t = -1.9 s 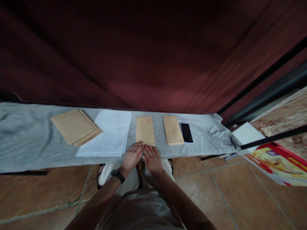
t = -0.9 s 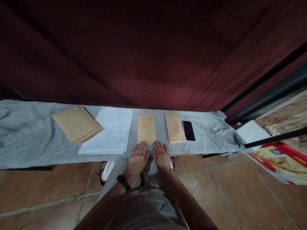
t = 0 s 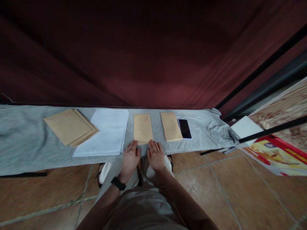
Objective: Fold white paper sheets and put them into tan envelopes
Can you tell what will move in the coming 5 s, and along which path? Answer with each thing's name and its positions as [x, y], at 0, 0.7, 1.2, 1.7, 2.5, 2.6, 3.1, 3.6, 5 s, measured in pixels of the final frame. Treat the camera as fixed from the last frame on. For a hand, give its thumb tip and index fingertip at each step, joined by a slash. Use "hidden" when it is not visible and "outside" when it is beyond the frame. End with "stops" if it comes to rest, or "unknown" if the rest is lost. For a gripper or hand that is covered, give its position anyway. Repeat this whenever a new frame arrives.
tan envelope: [143, 128] [143, 121] [145, 128] stops
left hand: [138, 149]/[138, 142] [149, 139]/[145, 129] [144, 143]/[142, 141] [139, 143]/[138, 141] [148, 132]/[148, 126] [149, 129]/[149, 123] [151, 128]/[151, 122] [148, 141]/[150, 135] [146, 158]/[144, 147]
right hand: [149, 150]/[148, 142] [150, 141]/[148, 141] [147, 141]/[147, 146] [149, 147]/[146, 145] [147, 153]/[146, 144] [147, 153]/[146, 144] [147, 153]/[145, 144] [149, 152]/[146, 144] [152, 153]/[151, 145]

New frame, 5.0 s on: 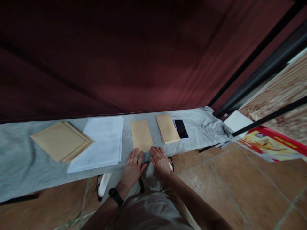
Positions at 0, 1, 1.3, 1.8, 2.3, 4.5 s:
left hand: [146, 164]/[143, 152] [147, 152]/[148, 146] [150, 138]/[148, 130] [150, 140]/[150, 133] [147, 162]/[147, 153] [139, 153]/[139, 159]
right hand: [152, 158]/[149, 150] [153, 159]/[150, 150] [154, 158]/[150, 150] [154, 158]/[150, 149] [155, 152]/[152, 146] [148, 159]/[144, 151]

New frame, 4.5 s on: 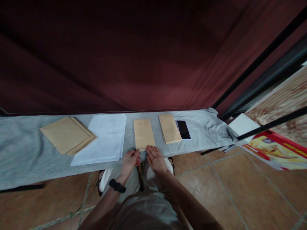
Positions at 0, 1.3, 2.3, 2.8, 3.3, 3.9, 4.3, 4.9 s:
left hand: [140, 151]/[140, 157] [150, 161]/[147, 150] [144, 162]/[145, 150] [143, 162]/[145, 150] [145, 163]/[143, 150] [147, 162]/[147, 150] [144, 159]/[140, 151] [140, 148]/[135, 141]
right hand: [148, 157]/[145, 149] [152, 156]/[151, 148] [148, 158]/[147, 150] [150, 158]/[149, 149] [150, 158]/[149, 149] [150, 158]/[149, 148] stops

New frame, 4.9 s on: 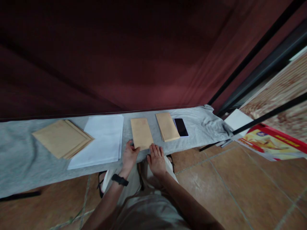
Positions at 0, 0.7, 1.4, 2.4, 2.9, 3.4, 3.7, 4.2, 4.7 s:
tan envelope: [167, 127] [167, 127] [167, 127] [167, 127] [168, 125] [169, 125] [171, 126] [141, 132] [143, 135]
left hand: [139, 148]/[133, 141] [139, 148]/[134, 142] [137, 149]/[134, 142] [155, 151]/[156, 145] [166, 139]/[164, 137] [170, 135]/[166, 137] [170, 137]/[167, 138] [142, 135]/[143, 135] [146, 144]/[144, 141]
right hand: [149, 155]/[150, 146] [144, 156]/[142, 147] [150, 156]/[148, 147] [179, 142]/[177, 135] [179, 141]/[179, 135] [179, 140]/[179, 136] [176, 134]/[174, 135] [150, 146]/[146, 141] [152, 152]/[150, 152]

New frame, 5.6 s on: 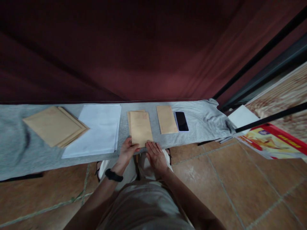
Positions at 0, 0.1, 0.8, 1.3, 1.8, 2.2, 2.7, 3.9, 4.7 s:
tan envelope: [141, 128] [141, 128] [152, 122] [156, 122] [166, 118] stops
left hand: [142, 145]/[136, 140] [142, 144]/[137, 140] [152, 140]/[148, 135] [160, 142]/[157, 139] [164, 131]/[161, 128] [163, 130]/[161, 128] [161, 131]/[160, 127] [158, 143]/[161, 137] [143, 154]/[144, 143]
right hand: [147, 154]/[145, 144] [148, 153]/[146, 144] [163, 137]/[160, 137] [167, 137]/[166, 139] [174, 131]/[176, 132] [175, 135]/[176, 129] [173, 137]/[173, 131] [173, 138]/[174, 131] [146, 150]/[144, 142]

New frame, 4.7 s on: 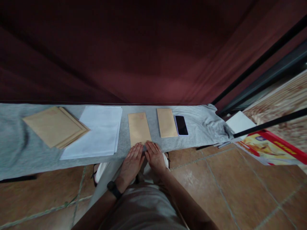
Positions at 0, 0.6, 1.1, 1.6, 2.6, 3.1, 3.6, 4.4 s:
tan envelope: [139, 128] [139, 128] [141, 125] [146, 125] [142, 127] [142, 128] [142, 131] [142, 127]
left hand: [143, 157]/[144, 146] [136, 147]/[136, 141] [140, 142]/[137, 132] [148, 143]/[144, 138] [147, 141]/[147, 133] [149, 135]/[152, 127] [147, 126]/[149, 120] [147, 148]/[152, 139]
right hand: [146, 153]/[145, 144] [147, 151]/[146, 143] [147, 147]/[146, 139] [151, 141]/[151, 143] [150, 151]/[148, 143] stops

